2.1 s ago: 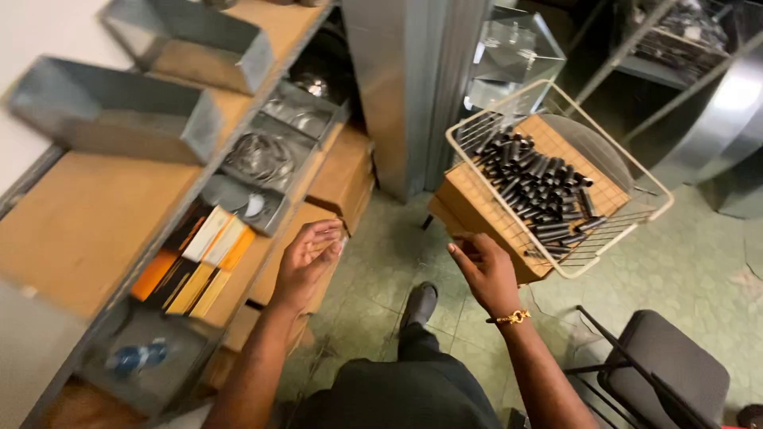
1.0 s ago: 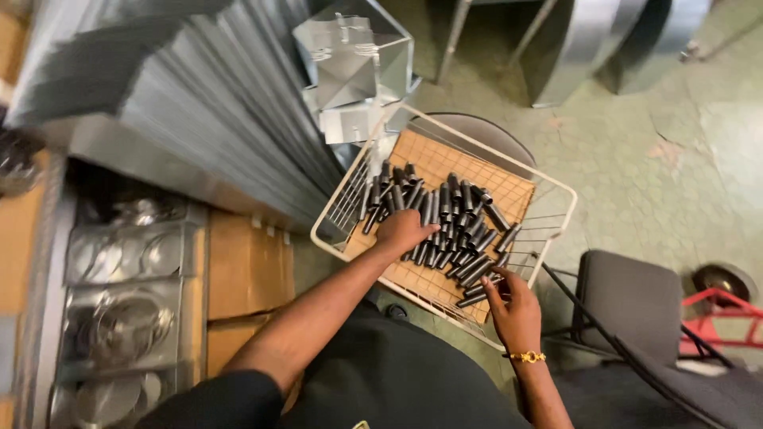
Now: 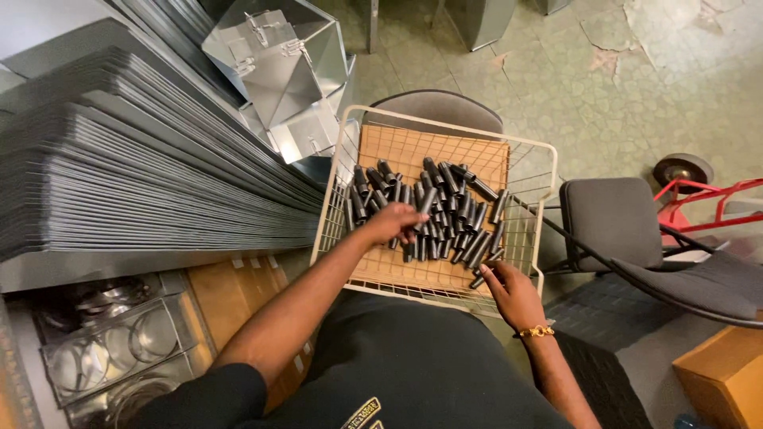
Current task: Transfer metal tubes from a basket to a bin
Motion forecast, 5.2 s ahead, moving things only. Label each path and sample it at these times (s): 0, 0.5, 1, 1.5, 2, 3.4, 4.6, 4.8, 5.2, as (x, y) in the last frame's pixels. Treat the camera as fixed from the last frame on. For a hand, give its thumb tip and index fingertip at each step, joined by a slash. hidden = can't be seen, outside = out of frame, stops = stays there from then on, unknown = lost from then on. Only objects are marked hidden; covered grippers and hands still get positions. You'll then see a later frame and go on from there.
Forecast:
black threaded metal tube: (424, 207) (422, 216) (425, 221) (430, 225) (435, 219) (438, 223) (473, 198) (472, 185) (438, 201)
left hand: (426, 216)/(416, 223) (422, 232)/(421, 209) (428, 240)/(427, 221) (436, 241)/(432, 225) (442, 237)/(436, 221) (444, 244)/(438, 232) (461, 222)/(461, 200) (477, 217)/(468, 187) (474, 199)/(456, 212)
right hand: (481, 267)/(482, 266) (462, 254)/(465, 263) (494, 218)/(505, 230) (498, 226)/(503, 229) (524, 228)/(524, 228) (492, 235)/(493, 229) (577, 172)/(547, 161) (567, 171)/(527, 156) (502, 197)/(516, 201)

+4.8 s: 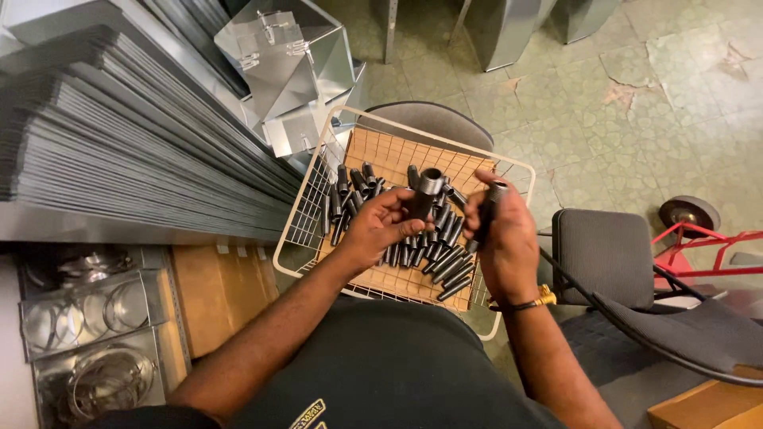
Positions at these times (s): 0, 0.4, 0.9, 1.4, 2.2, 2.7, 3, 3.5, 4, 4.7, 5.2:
black threaded metal tube: (424, 197) (388, 208) (404, 222) (397, 241) (341, 269) outside outside outside outside outside outside
black threaded metal tube: (485, 216) (475, 214) (483, 244) (483, 258) (404, 262) (220, 370) outside outside outside outside outside
left hand: (425, 228)/(422, 198) (422, 210)/(405, 221) (445, 217)/(421, 228) (436, 228)/(410, 243) (351, 254)/(346, 239) outside outside outside outside outside outside
right hand: (510, 192)/(479, 174) (443, 210)/(457, 216) (447, 212)/(470, 249) (447, 227)/(470, 263) (409, 279)/(394, 245) (221, 379)/(212, 357) outside outside outside outside outside

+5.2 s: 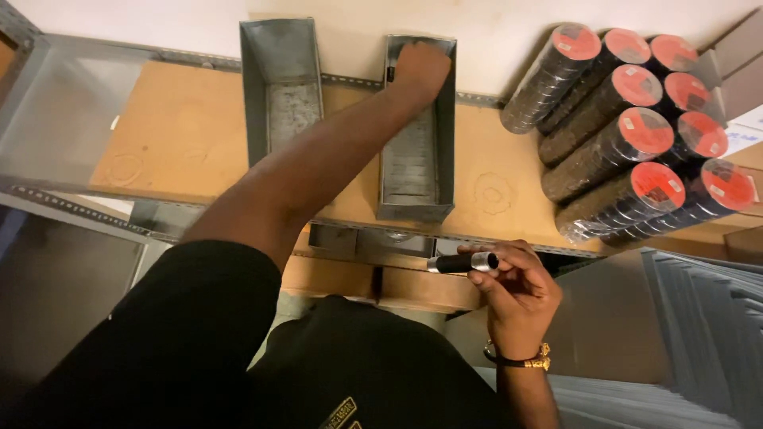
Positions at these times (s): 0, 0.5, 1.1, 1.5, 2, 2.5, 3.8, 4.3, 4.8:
black threaded metal tube: (408, 76) (409, 84) (411, 94) stops
black threaded metal tube: (464, 262) (475, 256) (404, 228) (322, 175) hidden hidden (323, 83) stops
galvanized metal bin: (284, 101) (284, 101) (284, 101) (284, 101) (284, 101) (284, 101) (317, 111) (312, 118) (312, 118)
left hand: (424, 76)/(428, 84) (415, 89)/(424, 94) (400, 255)/(397, 221) (315, 182)/(331, 177) (306, 73)/(308, 79) (317, 73)/(323, 84) (297, 98)/(266, 53) (390, 366)/(426, 336) outside
right hand: (468, 271)/(487, 255) (482, 265)/(501, 253) (427, 235)/(441, 221) (360, 223)/(376, 188) (379, 216)/(396, 209) (383, 236)/(395, 235) (372, 322)/(383, 325) outside outside

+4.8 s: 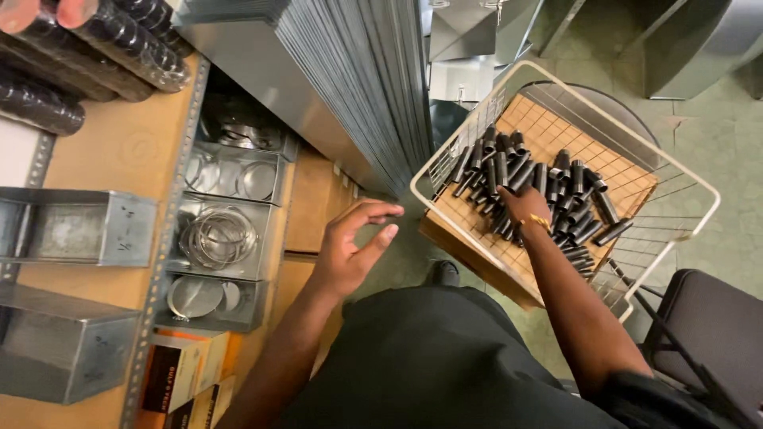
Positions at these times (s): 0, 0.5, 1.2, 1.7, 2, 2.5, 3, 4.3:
black threaded metal tube: hidden hidden (393, 243) (164, 376) outside (8, 211) hidden hidden
left hand: (397, 228)/(402, 212) (411, 225)/(413, 212) (406, 257)/(388, 234) (257, 322)/(237, 308) outside (30, 211)/(9, 211) (35, 198)/(34, 193) (264, 257)/(262, 248)
right hand: (496, 190)/(513, 207) (493, 175)/(510, 182) (424, 253)/(433, 241) (369, 244)/(351, 226) (359, 225)/(349, 212) (371, 190)/(362, 177) (348, 200)/(341, 188) (498, 185)/(506, 201)

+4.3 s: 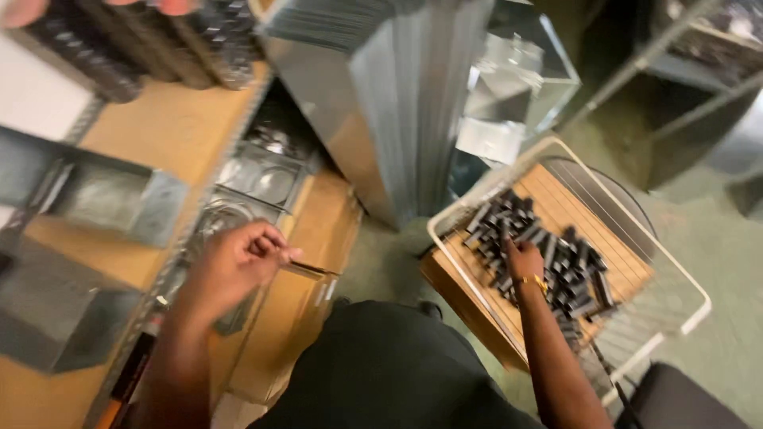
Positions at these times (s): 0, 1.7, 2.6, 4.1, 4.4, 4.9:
black threaded metal tube: hidden (473, 204) outside hidden (53, 195) (53, 195)
left hand: (289, 256)/(288, 246) (360, 330)/(351, 314) (36, 161)/(11, 172) (154, 201)/(126, 205) (299, 265)/(291, 268) (353, 279)/(347, 287)
right hand: (506, 238)/(509, 254) (487, 224)/(484, 189) (300, 283)/(274, 227) (434, 239)/(436, 245) (497, 264)/(513, 272) (525, 258)/(545, 278)

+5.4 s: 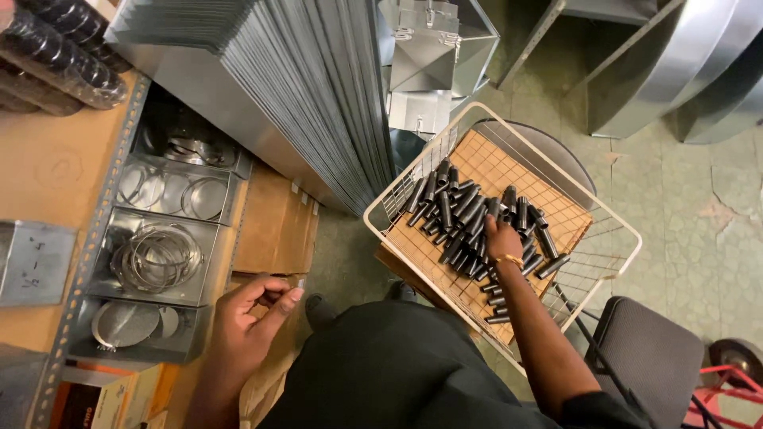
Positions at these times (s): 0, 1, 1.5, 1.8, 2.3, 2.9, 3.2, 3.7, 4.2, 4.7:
black threaded metal tube: hidden (73, 390) outside outside outside outside stops
left hand: (297, 295)/(295, 300) (104, 401)/(85, 359) outside outside outside (93, 280)/(71, 295) (264, 282)/(235, 292) (306, 300)/(283, 314) (304, 315)/(283, 329) (280, 338)/(267, 346)
right hand: (487, 214)/(491, 238) (219, 358)/(224, 299) (235, 291)/(225, 253) (265, 272)/(261, 238) (293, 262)/(287, 232) (398, 288)/(417, 280) (447, 252)/(459, 271) (458, 206)/(472, 233) (453, 207)/(471, 220) (468, 203)/(469, 211)

